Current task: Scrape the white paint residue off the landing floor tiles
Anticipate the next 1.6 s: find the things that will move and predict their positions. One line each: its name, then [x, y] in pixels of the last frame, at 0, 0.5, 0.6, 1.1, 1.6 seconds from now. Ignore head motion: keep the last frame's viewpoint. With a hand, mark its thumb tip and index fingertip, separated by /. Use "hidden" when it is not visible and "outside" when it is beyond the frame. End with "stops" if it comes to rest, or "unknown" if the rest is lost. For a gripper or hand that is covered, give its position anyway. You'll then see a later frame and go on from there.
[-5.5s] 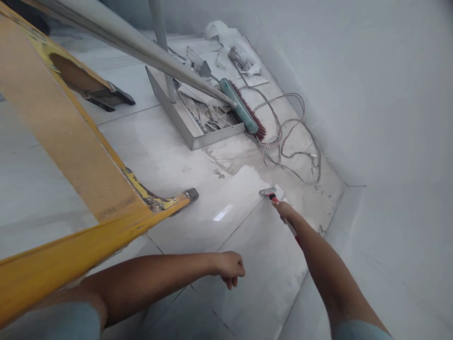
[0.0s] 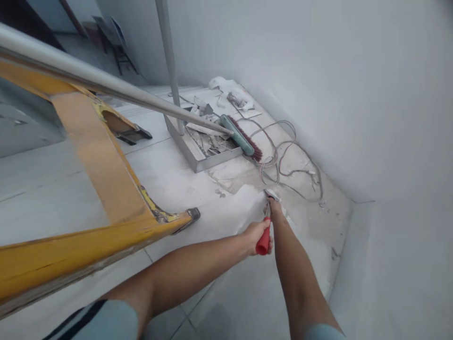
red-handled floor scraper: [267, 221] [184, 294] [136, 328] [235, 245] [170, 287]
left hand: [268, 222]/[270, 233] [180, 307]/[171, 325] [126, 335]/outside [234, 250]/[230, 268] [166, 287]/[155, 319]
right hand: [268, 201]/[267, 202] [219, 247]/[218, 254] [190, 267]/[189, 277] [243, 221]/[245, 222] [204, 243]/[203, 249]

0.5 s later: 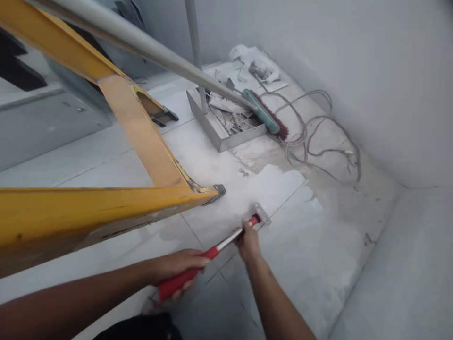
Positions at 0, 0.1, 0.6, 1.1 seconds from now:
red-handled floor scraper: [214, 251] [180, 269] [258, 218] [203, 244]
left hand: [212, 259]/[206, 271] [174, 272]/[168, 294] [258, 221]/[254, 235] [200, 242]/[194, 264]
right hand: [242, 219]/[241, 225] [217, 232]/[216, 240] [265, 197]/[266, 199] [228, 214]/[228, 219]

